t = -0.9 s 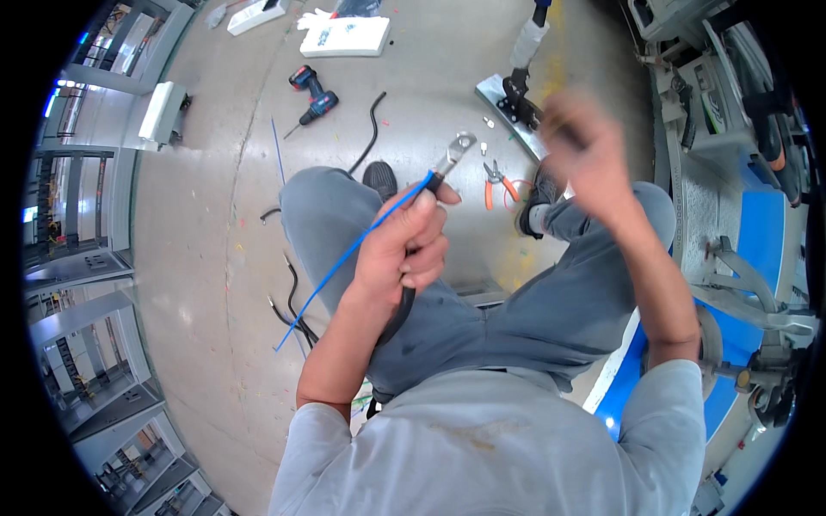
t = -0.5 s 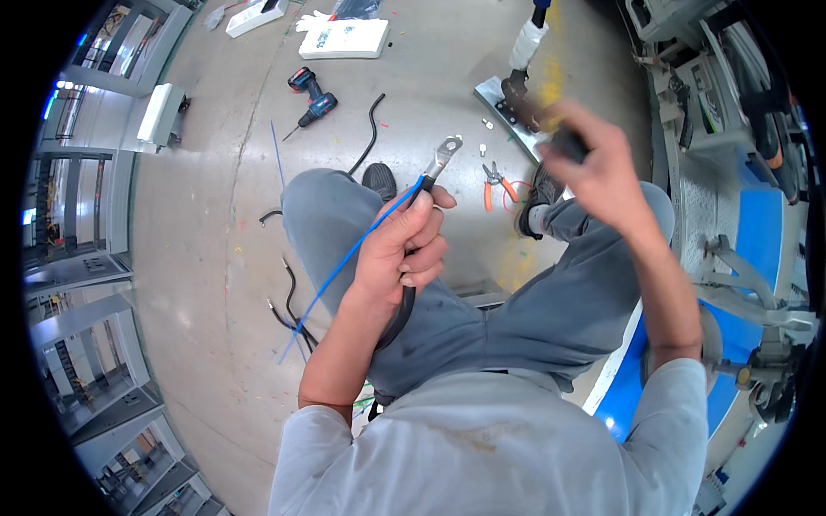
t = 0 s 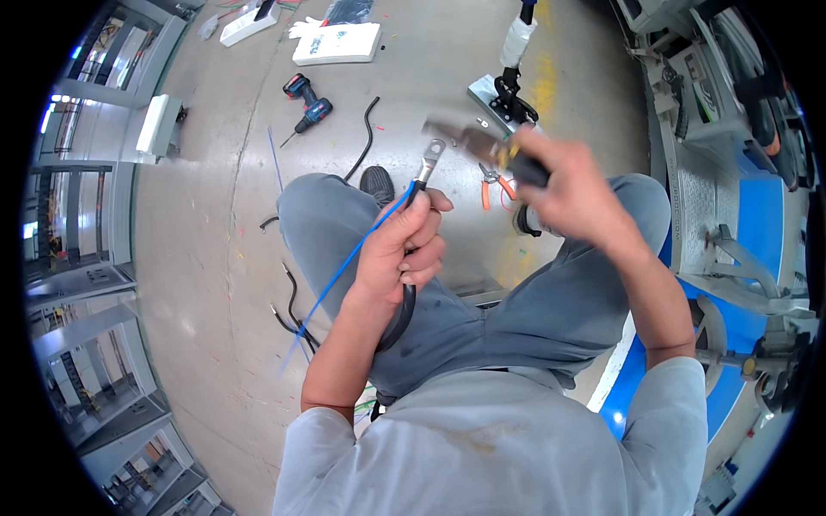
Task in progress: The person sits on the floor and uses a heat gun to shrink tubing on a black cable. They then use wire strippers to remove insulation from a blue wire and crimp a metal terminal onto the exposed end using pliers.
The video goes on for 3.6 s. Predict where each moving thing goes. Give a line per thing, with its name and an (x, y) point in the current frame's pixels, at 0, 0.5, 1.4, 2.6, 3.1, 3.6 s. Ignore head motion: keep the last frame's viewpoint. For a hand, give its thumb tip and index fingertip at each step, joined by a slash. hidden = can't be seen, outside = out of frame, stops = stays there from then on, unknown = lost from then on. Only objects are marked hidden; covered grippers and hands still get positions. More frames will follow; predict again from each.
black-handled cable cutter pliers: (498, 152) (498, 152) (457, 230) stops
left hand: (420, 195)/(447, 207) (426, 203)/(454, 218) (382, 189)/(421, 213) (435, 251)/(410, 196) (429, 186)/(437, 211) (419, 238)/(427, 243)
right hand: (531, 183)/(527, 157) (533, 175)/(521, 148) (435, 166)/(435, 172) (432, 145)/(449, 162) (458, 163)/(451, 159) (462, 139)/(451, 139)

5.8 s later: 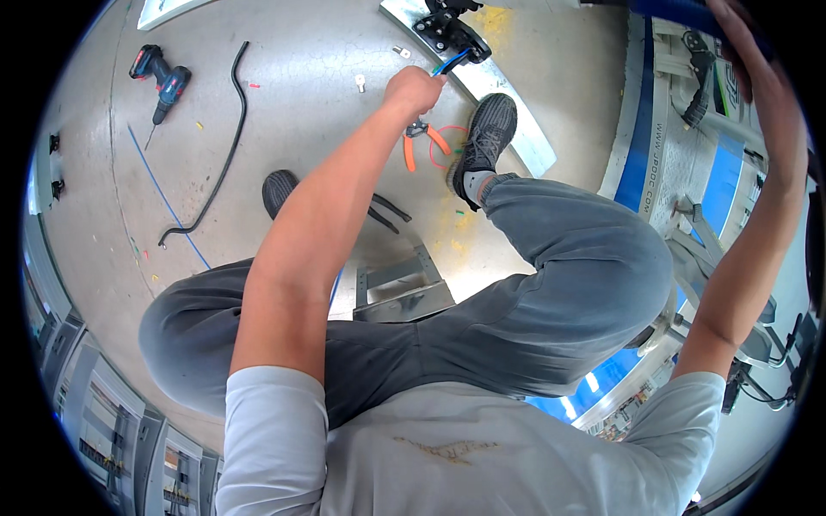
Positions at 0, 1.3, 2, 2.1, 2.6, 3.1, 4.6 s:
black cable with metal lug and blue wire: (421, 85) (426, 104) (433, 93) (426, 95) (425, 94) (417, 95) (372, 108)
lever crimping tool with blue and white handle: (449, 23) (490, 67) (531, 21) (521, 8) (524, 9) (515, 45) (648, 80)
left hand: (445, 79)/(432, 98) (446, 93)/(428, 109) (447, 89)/(431, 101) (447, 90)/(432, 101) (441, 88)/(426, 99) (433, 91)/(417, 106) (382, 109)/(365, 119)
right hand: (726, 36)/(730, 28) (545, 150)/(557, 154) (672, 127)/(669, 102) (686, 92)/(679, 68) (678, 75)/(673, 50) (617, 159)/(624, 147) (746, 141)/(730, 100)

